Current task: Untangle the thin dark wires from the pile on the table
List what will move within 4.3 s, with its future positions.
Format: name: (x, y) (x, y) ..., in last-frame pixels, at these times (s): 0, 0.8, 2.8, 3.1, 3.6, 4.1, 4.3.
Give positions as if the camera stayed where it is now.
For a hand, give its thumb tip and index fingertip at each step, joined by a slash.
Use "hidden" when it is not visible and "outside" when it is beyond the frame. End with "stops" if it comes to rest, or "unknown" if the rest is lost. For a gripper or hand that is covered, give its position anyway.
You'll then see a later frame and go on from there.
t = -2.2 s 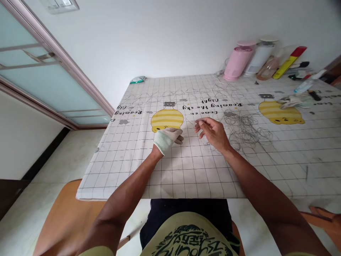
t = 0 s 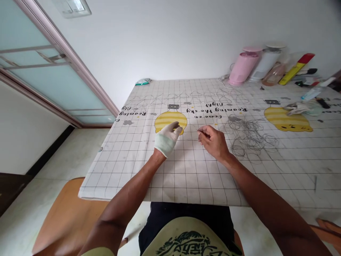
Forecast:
thin dark wire: (192, 130) (189, 138) (196, 127) (193, 122) (162, 115) (157, 111) (158, 111)
left hand: (180, 127)/(181, 124) (185, 131)/(185, 135) (175, 135)/(176, 138) (184, 146)/(182, 144) (188, 149)/(190, 148) (191, 149)/(193, 143) (189, 148)/(192, 144)
right hand: (198, 132)/(198, 133) (192, 140)/(192, 140) (203, 128)/(203, 129) (193, 121)/(194, 123) (159, 111)/(160, 112) (157, 109)/(156, 110) (157, 107)/(158, 110)

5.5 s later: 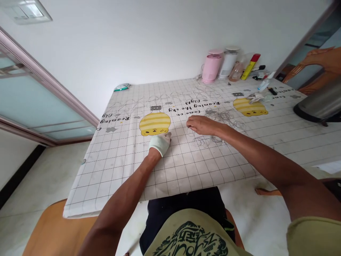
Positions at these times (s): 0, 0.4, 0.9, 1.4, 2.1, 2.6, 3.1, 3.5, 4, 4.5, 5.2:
thin dark wire: (188, 127) (191, 116) (184, 120) (172, 134) (174, 138) (178, 131) (175, 131) (175, 130) (169, 127) (170, 133) (174, 132)
left hand: (169, 134)/(170, 141) (170, 136)/(171, 142) (175, 134)/(176, 129) (166, 127)/(171, 129) (174, 132)/(178, 137) (177, 135)/(181, 140) (173, 134)/(177, 138) (171, 132)/(176, 135) (165, 125)/(169, 126) (163, 125)/(167, 124) (166, 126)/(169, 126)
right hand: (192, 127)/(191, 131) (195, 116)/(194, 118) (189, 109)/(194, 110) (171, 134)/(175, 137) (172, 137)/(174, 139) (181, 125)/(178, 128) (182, 125)/(179, 127) (183, 124)/(178, 127) (178, 127)/(172, 126) (172, 135)/(172, 140) (176, 133)/(178, 140)

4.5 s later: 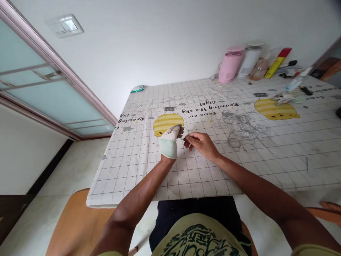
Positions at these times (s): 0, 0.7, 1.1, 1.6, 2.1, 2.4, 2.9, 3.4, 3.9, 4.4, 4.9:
thin dark wire: (184, 135) (188, 134) (190, 132) (188, 137) (190, 137) (191, 135) (190, 133) (194, 133) (195, 133) (196, 135) (194, 143)
right hand: (186, 137)/(186, 142) (191, 136)/(192, 142) (194, 133)/(196, 139) (190, 134)/(189, 142) (193, 132)/(194, 140) (195, 132)/(198, 138) (197, 132)/(199, 137) (196, 131)/(199, 136) (193, 133)/(195, 139) (197, 136)/(199, 142) (197, 145)/(204, 147)

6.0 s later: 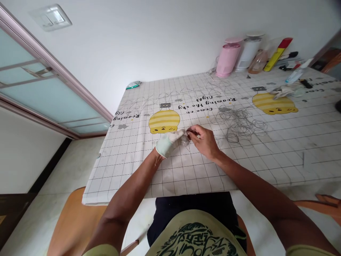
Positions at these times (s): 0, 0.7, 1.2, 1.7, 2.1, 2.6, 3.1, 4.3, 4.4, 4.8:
thin dark wire: (186, 132) (186, 133) (185, 134) (189, 127) (197, 127) (194, 129) (187, 130) (189, 132) (188, 132) (190, 135)
left hand: (186, 130)/(186, 139) (188, 133)/(188, 145) (185, 133)/(179, 145) (183, 126)/(182, 137) (193, 135)/(194, 135) (188, 135)/(190, 136) (183, 138)/(187, 137) (183, 133)/(184, 140) (183, 136)/(183, 141) (185, 146)/(182, 150)
right hand: (188, 132)/(187, 134) (188, 133)/(187, 136) (191, 133)/(189, 138) (196, 130)/(195, 133) (200, 124)/(202, 128) (197, 127)/(198, 129) (193, 133)/(187, 130) (193, 132)/(192, 133) (194, 131)/(192, 133) (194, 134)/(194, 137)

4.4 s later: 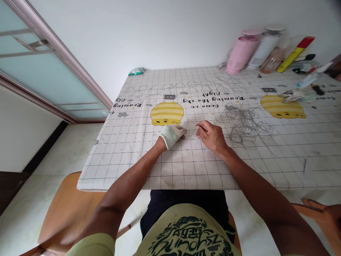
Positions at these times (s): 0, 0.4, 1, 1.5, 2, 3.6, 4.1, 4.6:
thin dark wire: (192, 127) (194, 130) (194, 133) (197, 126) (197, 123) (170, 99) (170, 97) hidden
left hand: (186, 131)/(186, 136) (187, 141)/(184, 145) (187, 139)/(184, 143) (180, 125)/(181, 133) (181, 126)/(184, 133) (188, 131)/(187, 138) (187, 131)/(186, 138) (185, 129)/(183, 134)
right hand: (198, 127)/(197, 128) (198, 130)/(197, 132) (199, 134)/(199, 136) (203, 124)/(205, 129) (201, 121)/(203, 124) (165, 97)/(168, 99) (169, 93)/(172, 94) (210, 104)/(212, 107)

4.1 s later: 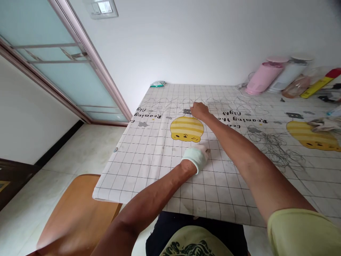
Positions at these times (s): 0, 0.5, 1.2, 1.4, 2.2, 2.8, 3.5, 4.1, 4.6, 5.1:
thin dark wire: hidden hidden (237, 163) (262, 155) (229, 159) (216, 148) (218, 143) (217, 143) (212, 141) (214, 142)
left hand: (209, 150)/(206, 156) (207, 147)/(203, 152) (206, 148)/(203, 154) (206, 148)/(203, 155) (218, 145)/(221, 152) (212, 147)/(215, 149) (210, 144)/(213, 144) (212, 148)/(216, 151) (208, 143)/(211, 146) (206, 138)/(210, 139)
right hand: (190, 108)/(193, 109) (236, 126)/(238, 129) (240, 162)/(242, 168) (265, 156)/(267, 161) (238, 164)/(229, 165) (218, 148)/(216, 149) (223, 144)/(220, 144) (224, 141)/(221, 141) (223, 142)/(222, 143) (219, 145)/(215, 144)

